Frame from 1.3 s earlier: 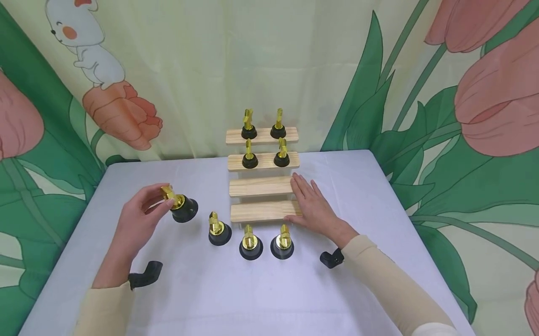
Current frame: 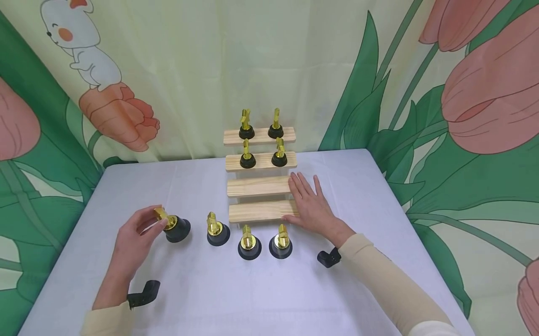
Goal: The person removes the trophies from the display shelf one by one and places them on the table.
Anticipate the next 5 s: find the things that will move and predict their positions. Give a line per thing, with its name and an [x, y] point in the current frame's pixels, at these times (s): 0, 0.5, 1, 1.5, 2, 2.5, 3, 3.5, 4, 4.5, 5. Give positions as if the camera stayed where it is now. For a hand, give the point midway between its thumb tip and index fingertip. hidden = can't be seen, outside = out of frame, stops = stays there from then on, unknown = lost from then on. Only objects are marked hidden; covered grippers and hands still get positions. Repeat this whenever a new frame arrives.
large gold trophy with black base: [174, 226] [181, 228] [185, 228] [187, 230] [189, 230] [189, 234] stops
left hand: [163, 212] [169, 216] [175, 217] [179, 219] [184, 223] [183, 227] [171, 203] [189, 178] [205, 168] [218, 156] [237, 148]

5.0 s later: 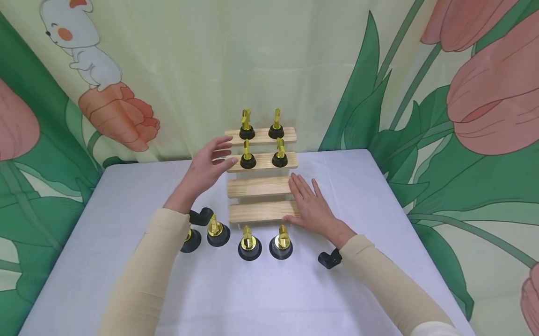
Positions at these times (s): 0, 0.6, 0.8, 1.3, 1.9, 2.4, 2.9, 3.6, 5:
small gold trophy with black base: [248, 156] [248, 156] [248, 157] [248, 158] [245, 160] [237, 162] [228, 166] [215, 172] [206, 189]
left hand: [237, 148] [250, 148] [254, 149] [255, 151] [250, 151] [243, 154] [233, 158] [219, 163] [210, 181]

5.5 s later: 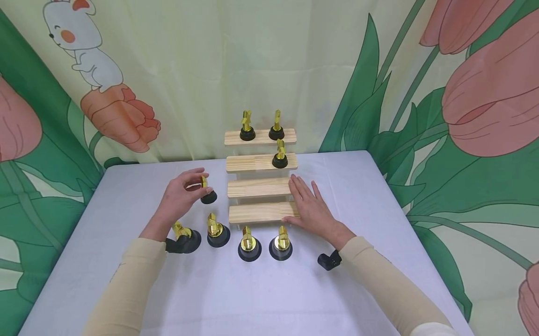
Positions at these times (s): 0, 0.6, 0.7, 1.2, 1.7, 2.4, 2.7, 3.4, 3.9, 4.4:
small gold trophy with black base: [207, 191] [209, 193] [210, 192] [211, 191] [213, 190] [211, 198] [213, 201] [214, 206] stops
left hand: [212, 182] [214, 183] [214, 183] [214, 183] [217, 183] [216, 193] [218, 197] [220, 201] stops

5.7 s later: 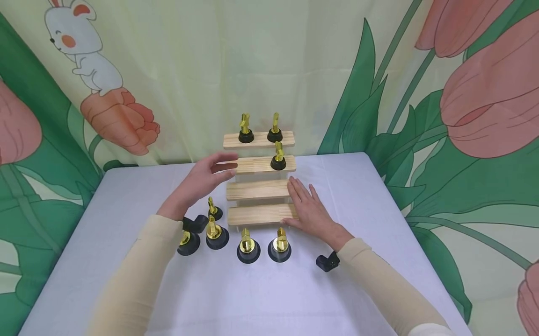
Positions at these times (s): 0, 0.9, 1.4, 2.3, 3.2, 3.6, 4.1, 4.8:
small gold trophy with black base: [278, 158] [278, 158] [278, 158] [280, 158] [276, 163] [269, 165] [254, 167] [237, 171]
left hand: [239, 165] [266, 150] [277, 148] [290, 146] [285, 151] [277, 153] [261, 154] [243, 157]

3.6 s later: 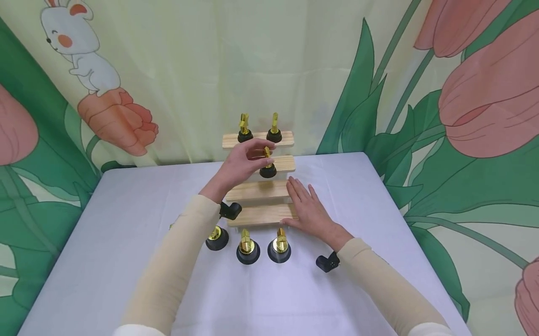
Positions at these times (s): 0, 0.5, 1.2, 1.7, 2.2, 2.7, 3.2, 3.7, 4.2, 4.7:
small gold trophy with black base: [268, 165] [253, 168] [236, 172] [224, 173] [213, 173] [198, 178] [189, 186] [184, 196] [178, 204] [181, 211]
left hand: [276, 153] [260, 155] [242, 158] [227, 158] [216, 159] [199, 164] [189, 173] [183, 182] [180, 192] [182, 200]

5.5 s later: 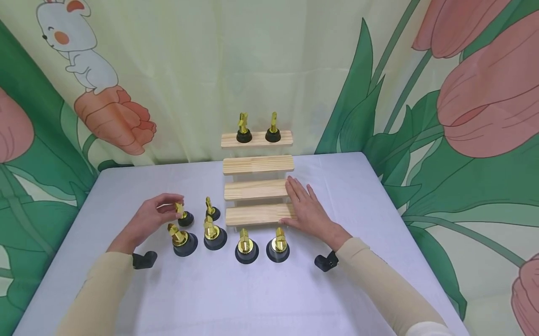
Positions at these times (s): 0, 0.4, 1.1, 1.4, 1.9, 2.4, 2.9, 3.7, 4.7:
left hand: [183, 206] [184, 208] [183, 208] [183, 207] [178, 195] [183, 178] [201, 165] [230, 146] [246, 116]

